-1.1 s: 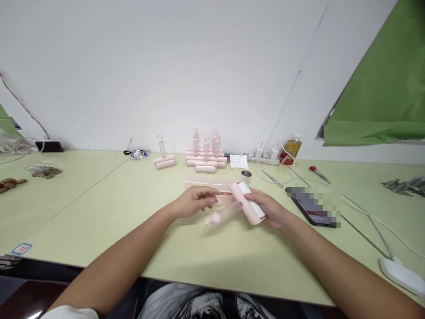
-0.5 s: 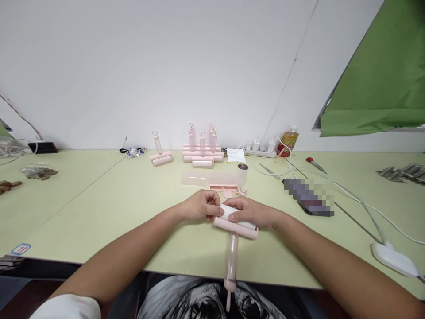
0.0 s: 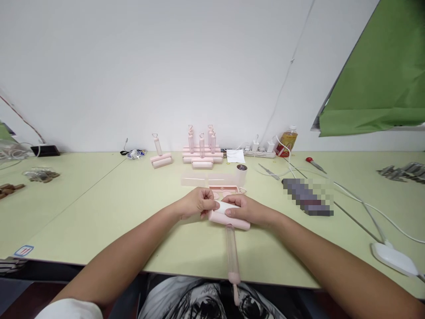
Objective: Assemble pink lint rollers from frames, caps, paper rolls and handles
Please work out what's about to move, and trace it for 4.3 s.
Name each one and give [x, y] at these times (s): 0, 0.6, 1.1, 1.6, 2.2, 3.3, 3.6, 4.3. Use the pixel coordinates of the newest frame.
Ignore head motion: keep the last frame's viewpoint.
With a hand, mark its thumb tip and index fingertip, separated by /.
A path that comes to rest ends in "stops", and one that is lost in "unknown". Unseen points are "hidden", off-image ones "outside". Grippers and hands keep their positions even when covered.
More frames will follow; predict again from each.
clear tube handle: [232, 251] [224, 245] [231, 247] stops
white paper roll: [226, 208] [221, 205] [223, 203] [225, 197] [226, 197] [229, 192] [228, 194] [214, 184]
round pink end cap: hidden hidden hidden [209, 192] [208, 192] [197, 194] [197, 195] [195, 198]
pink handle cap with loop: [235, 285] [224, 275] [237, 279] stops
left hand: [220, 206]/[209, 204] [215, 201]/[206, 201] [217, 205]/[207, 203] [212, 200]/[210, 192] [214, 201]/[209, 193] [202, 197]/[200, 196] [214, 195]/[211, 194] [204, 179]/[201, 183]
right hand: [224, 213]/[220, 210] [219, 205]/[219, 206] [222, 205]/[220, 202] [224, 202]/[219, 193] [225, 203]/[220, 193] [227, 196]/[225, 188] [226, 199]/[224, 190] [236, 192]/[230, 183]

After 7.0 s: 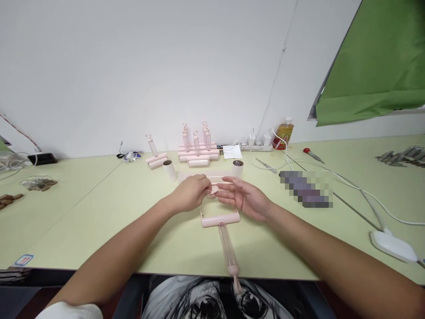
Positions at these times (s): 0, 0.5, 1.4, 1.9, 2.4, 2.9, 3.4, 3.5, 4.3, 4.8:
pink lint roller frame: [220, 219] [219, 225] [225, 205] [225, 209] [208, 186] [184, 190] stops
clear tube handle: [228, 245] [231, 254] [212, 204] [211, 209] [156, 174] [148, 173] [151, 170] [153, 170] [191, 175] [215, 194]
round pink end cap: [214, 189] [182, 198] stops
pink handle cap with loop: [236, 276] [241, 287] hidden hidden [161, 194] [154, 194] [156, 195] [158, 194] [196, 196] [200, 200]
left hand: [208, 190]/[209, 194] [177, 198]/[179, 203] [215, 209]/[220, 203] [220, 214]/[219, 212] [157, 160]/[165, 167] [148, 158]/[158, 164] [153, 159]/[163, 165] [156, 160]/[165, 165] [198, 187]/[200, 192] [215, 204]/[210, 208]
right hand: [230, 181]/[224, 180] [220, 228]/[222, 228] [221, 200]/[216, 196] [222, 208]/[214, 204] [210, 186]/[213, 191] [192, 190]/[192, 189] [195, 188]/[195, 188] [191, 186]/[192, 188] [198, 196]/[202, 192] [204, 193]/[205, 198]

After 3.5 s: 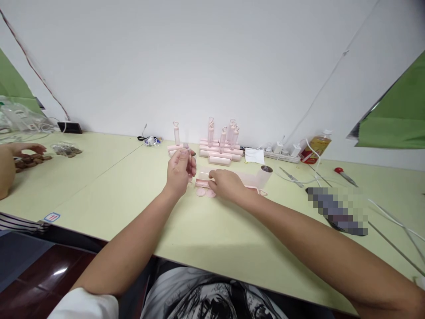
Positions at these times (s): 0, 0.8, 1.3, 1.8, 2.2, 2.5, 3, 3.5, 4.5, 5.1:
clear tube handle: [186, 157] [221, 170] [244, 195] [281, 155] [199, 138] [192, 145] [195, 145] hidden hidden hidden
pink handle cap with loop: [190, 183] [223, 192] [227, 197] [231, 195] [233, 200] [227, 200] [216, 184] [186, 143] [191, 144] [192, 149]
pink handle cap with loop: [263, 192] [263, 192] [263, 192] [263, 192] [263, 192] [263, 192] [263, 192] [263, 192] [264, 188] [267, 165]
left hand: [189, 147]/[194, 155] [226, 183]/[224, 189] [242, 205]/[232, 208] [236, 195]/[219, 202] [247, 205]/[225, 210] [248, 204]/[229, 210] [219, 181]/[219, 185] [189, 147]/[188, 145] [190, 152]/[192, 145] [193, 154]/[194, 148]
right hand: [211, 181]/[211, 183] [224, 192]/[225, 190] [233, 191]/[231, 196] [271, 148]/[263, 152] [192, 138]/[199, 140] [188, 151]/[194, 152] [194, 146]/[196, 149] [225, 228]/[222, 230] [266, 185]/[268, 190] [265, 165]/[267, 170]

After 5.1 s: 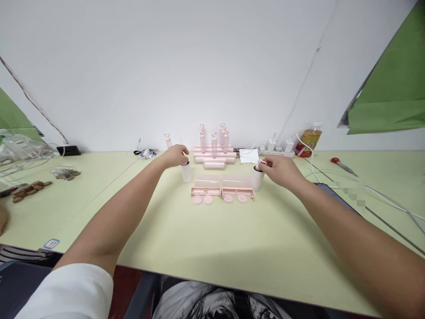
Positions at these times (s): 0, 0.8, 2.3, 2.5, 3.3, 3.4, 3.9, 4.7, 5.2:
pink roller frame with clear handle: [172, 157] [172, 157] [172, 157] [172, 157] [172, 156] [172, 158] [159, 167] [231, 191] [192, 171]
white paper roll: hidden hidden hidden hidden hidden hidden hidden [241, 195] [200, 171]
translucent roller cover: [172, 162] [172, 162] [172, 162] [172, 162] [172, 162] [172, 163] [162, 170] [241, 197] [228, 212]
left hand: [186, 163]/[187, 156] [200, 198]/[198, 190] [230, 226]/[222, 205] [227, 222]/[220, 203] [178, 152]/[168, 147] [176, 158]/[170, 157] [161, 168]/[157, 168] [233, 192]/[230, 192] [191, 165]/[193, 170]
right hand: [259, 165]/[261, 170] [236, 204]/[233, 205] [227, 221]/[225, 207] [226, 219]/[225, 207] [228, 221]/[222, 206] [228, 222]/[221, 207] [228, 225]/[220, 210] [241, 202]/[231, 188] [234, 220]/[230, 201]

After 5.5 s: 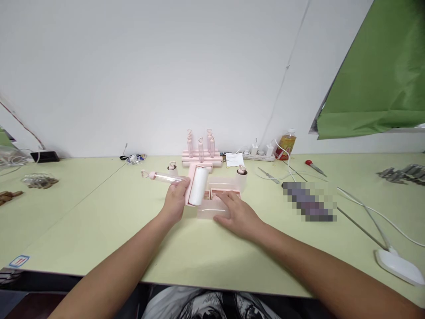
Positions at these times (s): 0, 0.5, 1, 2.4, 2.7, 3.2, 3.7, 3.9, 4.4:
pink roller frame with clear handle: [190, 183] [226, 200] [232, 236] [228, 239] stops
white paper roll: [199, 186] [237, 200] [229, 217] [232, 202] [237, 196] [229, 200] [227, 209] [228, 210] [238, 190]
round pink end cap: hidden hidden hidden [222, 190] [231, 184] [218, 194] [214, 206] [212, 207] [201, 207]
left hand: [189, 177]/[190, 184] [218, 214]/[218, 201] [222, 218]/[213, 213] [214, 229]/[207, 224] [212, 229]/[206, 223] [211, 204]/[209, 199] [216, 217]/[214, 203] [217, 218]/[211, 204] [209, 201]/[214, 199]
right hand: [217, 215]/[215, 194] [229, 195]/[224, 194] [224, 230]/[220, 225] [226, 199]/[223, 198] [231, 189]/[232, 194] [224, 205]/[220, 196] [221, 220]/[215, 207] [221, 220]/[216, 209] [233, 188]/[234, 186]

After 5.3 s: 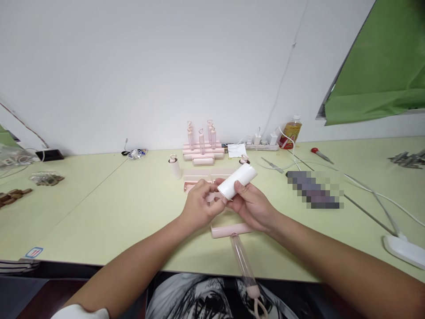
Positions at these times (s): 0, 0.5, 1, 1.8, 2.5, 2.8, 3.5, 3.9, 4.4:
white paper roll: [238, 181] [234, 184] [239, 182] [242, 178] [243, 179] [245, 179] [243, 181] [245, 179] [248, 179]
round pink end cap: [211, 198] hidden hidden [188, 211] [188, 211] [188, 211] [193, 208] stops
round pink end cap: [222, 192] [213, 192] [195, 182] [185, 201] [180, 205] [183, 205] [186, 202] hidden hidden
left hand: [225, 199]/[223, 192] [217, 195]/[222, 190] [200, 183]/[199, 183] [189, 206]/[189, 206] [176, 209]/[178, 205] [175, 211]/[175, 206] [188, 213]/[186, 207] [191, 213]/[193, 206] [191, 213]/[189, 207]
right hand: [234, 180]/[223, 180] [226, 189]/[221, 179] [229, 188]/[228, 177] [238, 182]/[239, 169] [238, 180]/[240, 171] [242, 179]/[243, 164] [241, 179]/[241, 165] [242, 178]/[243, 164] [246, 178]/[246, 166]

